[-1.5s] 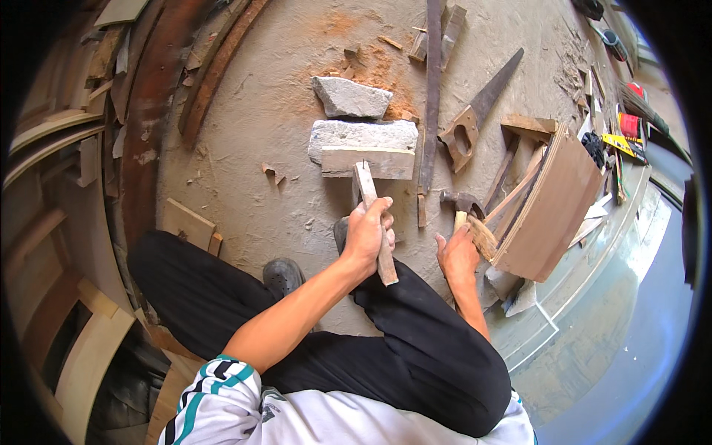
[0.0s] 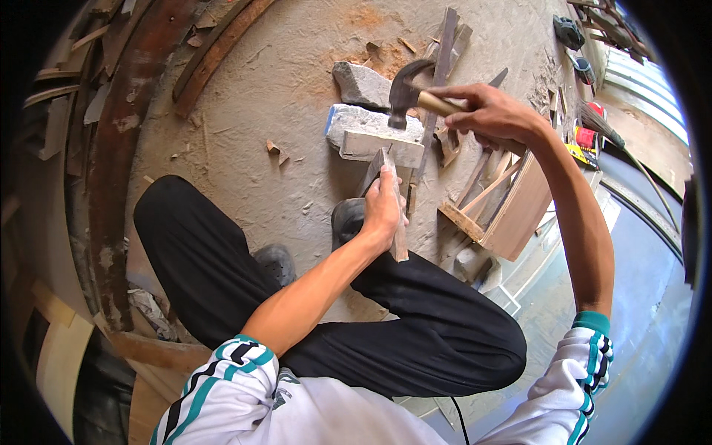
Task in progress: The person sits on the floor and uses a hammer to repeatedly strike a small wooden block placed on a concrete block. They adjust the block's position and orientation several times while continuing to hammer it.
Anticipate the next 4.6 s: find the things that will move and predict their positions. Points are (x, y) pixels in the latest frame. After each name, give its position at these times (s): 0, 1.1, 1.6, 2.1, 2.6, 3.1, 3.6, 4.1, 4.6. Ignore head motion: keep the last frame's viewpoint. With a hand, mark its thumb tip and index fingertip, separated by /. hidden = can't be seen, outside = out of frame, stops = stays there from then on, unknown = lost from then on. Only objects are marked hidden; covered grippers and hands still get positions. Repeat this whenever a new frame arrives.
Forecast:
claw hammer with wooden handle: (432, 102) (438, 156) (423, 152) (432, 149) (430, 152) (453, 140) (473, 121) (469, 124) (478, 107)
right hand: (449, 121)/(435, 92) (438, 183)/(446, 162) (432, 183)/(437, 154) (431, 172)/(439, 159) (422, 173)/(427, 164) (447, 162)/(460, 144) (459, 144)/(466, 131) (456, 146)/(465, 135) (466, 124)/(474, 118)

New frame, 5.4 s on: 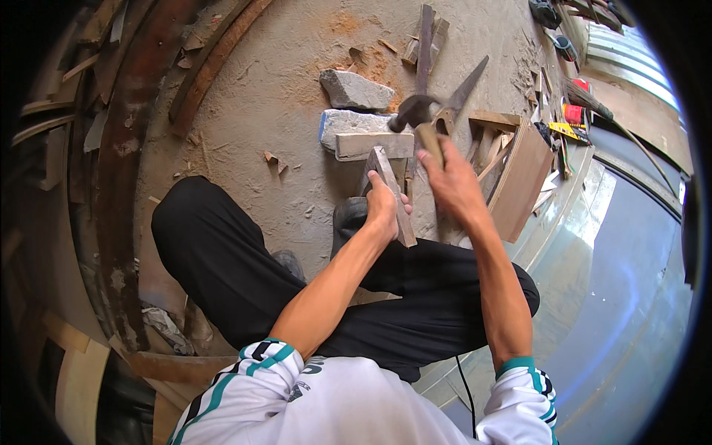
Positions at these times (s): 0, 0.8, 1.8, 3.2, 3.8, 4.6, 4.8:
claw hammer with wooden handle: (427, 135) (430, 124) (420, 131) (436, 124) (414, 163) (430, 149) (431, 167)
L-shaped mitered wooden piece: (387, 178) (388, 177) (388, 173) (382, 163) (379, 167) (365, 195) (369, 218)
short rectangular wooden block: (373, 145) (366, 141) (367, 140) (365, 124) stops
left hand: (369, 171)/(399, 187) (370, 172)/(399, 186) (369, 164)/(399, 180) (392, 150)/(385, 166) (401, 167)/(354, 157) (358, 239)/(362, 175) (366, 274)/(356, 199)
right hand: (422, 150)/(433, 140) (426, 140)/(433, 140) (418, 151)/(427, 139) (430, 135)/(439, 142) (390, 191)/(407, 188) (405, 186)/(412, 160) (411, 213)/(413, 175)

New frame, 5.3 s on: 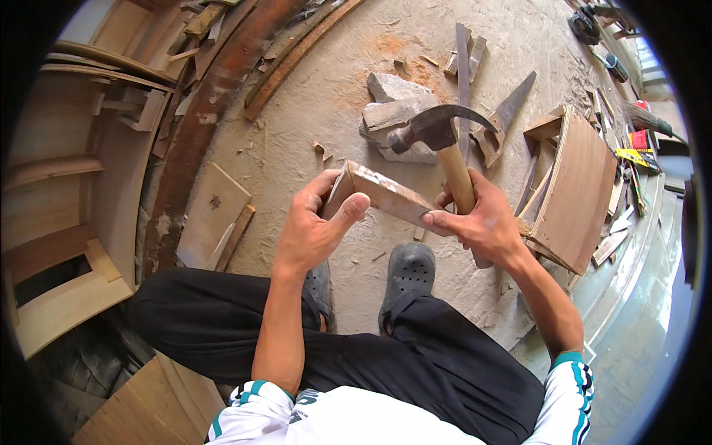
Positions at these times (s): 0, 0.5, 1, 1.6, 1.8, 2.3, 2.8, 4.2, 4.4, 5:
claw hammer with wooden handle: (449, 160) (430, 171) (428, 173) (410, 178) (401, 173) (425, 170) (447, 165) (438, 171) (446, 173) (464, 168)
L-shaped mitered wooden piece: (370, 188) (360, 198) (359, 192) (362, 195) (358, 186) (370, 168) (374, 159) (406, 179) (407, 171) (367, 140)
left hand: (370, 197)/(362, 186) (361, 200)/(347, 194) (364, 207)/(351, 206) (368, 205)/(342, 213) (360, 198)/(338, 200) (368, 187)/(351, 184) (374, 179)/(365, 164) (388, 174)/(378, 156) (391, 177)/(382, 161) (386, 161)/(373, 153)
right hand: (427, 220)/(451, 200) (411, 230)/(438, 210) (408, 218)/(431, 204) (394, 214)/(424, 203) (383, 202)/(405, 201) (416, 188)/(426, 188) (435, 186)/(445, 175) (429, 187)/(432, 192) (435, 188)/(436, 194) (452, 183)/(453, 189)

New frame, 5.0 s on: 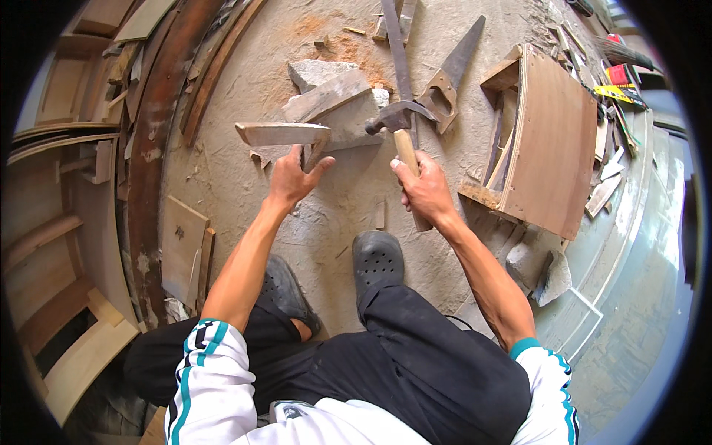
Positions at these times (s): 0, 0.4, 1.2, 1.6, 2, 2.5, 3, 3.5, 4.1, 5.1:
claw hammer with wooden handle: (404, 144) (376, 131) (367, 135) (377, 131) (370, 145) (369, 181) (378, 201) stops
L-shaped mitered wooden piece: (298, 137) (300, 138) (298, 152) (297, 157) (291, 157) (242, 177) (229, 139) (219, 62) (298, 48) (277, 144)
left hand: (323, 155)/(309, 148) (320, 154)/(307, 145) (319, 157)/(312, 145) (316, 157)/(304, 151) (309, 160)/(299, 149) (273, 178)/(268, 167) (259, 166)/(257, 182) (255, 114)/(237, 144) (331, 117)/(296, 143) (218, 152)/(215, 157)
right hand: (395, 163)/(400, 169) (368, 148)/(378, 156) (356, 154)/(369, 160) (361, 147)/(369, 155) (360, 163)/(369, 168) (366, 200)/(379, 195) (328, 159)/(343, 156) (199, 72)/(242, 61) (250, 15)/(347, 45) (285, 165)/(297, 151)

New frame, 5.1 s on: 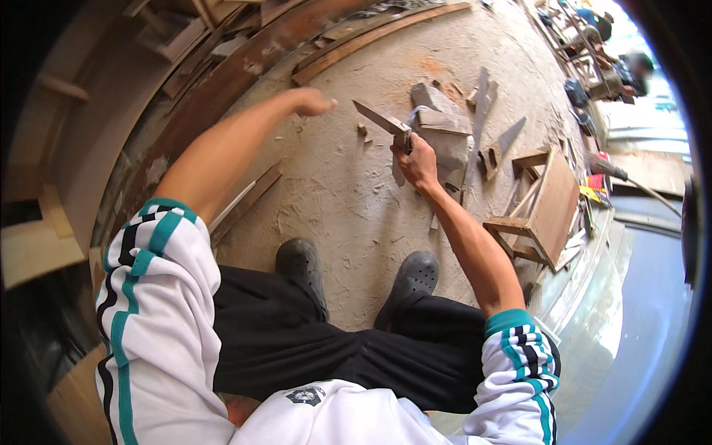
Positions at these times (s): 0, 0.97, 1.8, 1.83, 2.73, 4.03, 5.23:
L-shaped mitered wooden piece: (394, 129) (370, 142) (362, 150) (363, 153) (348, 161) (367, 158) (392, 121)
left hand: (343, 105)/(315, 110) (315, 113)/(320, 94) (370, 174)/(348, 122) (370, 174)/(347, 121) (361, 168)/(346, 125) (380, 158)/(364, 121) (376, 89)/(362, 104)
right hand: (393, 147)/(404, 142) (370, 163)/(378, 161) (365, 185)/(376, 186) (365, 185)/(375, 186) (365, 197)/(366, 194) (373, 195)/(372, 193) (416, 155)/(423, 151)

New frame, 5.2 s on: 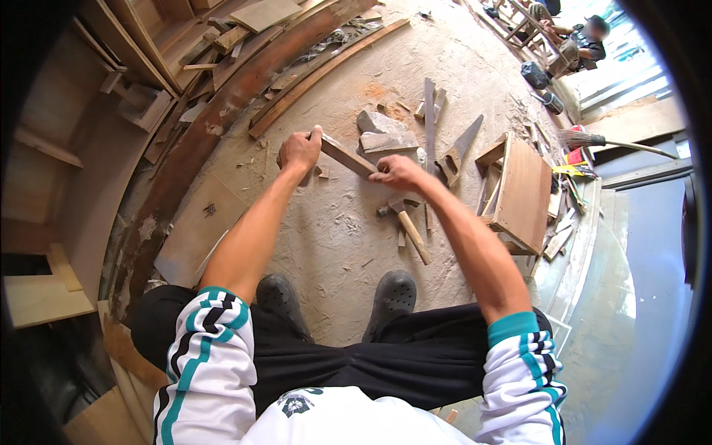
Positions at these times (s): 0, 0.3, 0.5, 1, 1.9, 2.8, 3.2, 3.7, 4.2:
L-shaped mitered wooden piece: (339, 154) (357, 136) (360, 134) (362, 134) (376, 128) (378, 117) (377, 120) (385, 117) (375, 146)
left hand: (317, 128)/(311, 144) (327, 110)/(343, 133) (346, 117)/(351, 133) (359, 122)/(367, 133) (378, 122)/(381, 137) (350, 137)/(370, 142) (353, 132)/(361, 140) (347, 127)/(355, 130) (372, 132)/(369, 145)
right hand: (367, 181)/(377, 175) (416, 147)/(418, 153) (419, 141)/(420, 151) (381, 148)/(385, 152) (393, 146)/(402, 144) (397, 122)/(405, 136) (396, 123)/(403, 136) (402, 125)/(413, 136) (381, 163)/(394, 165)

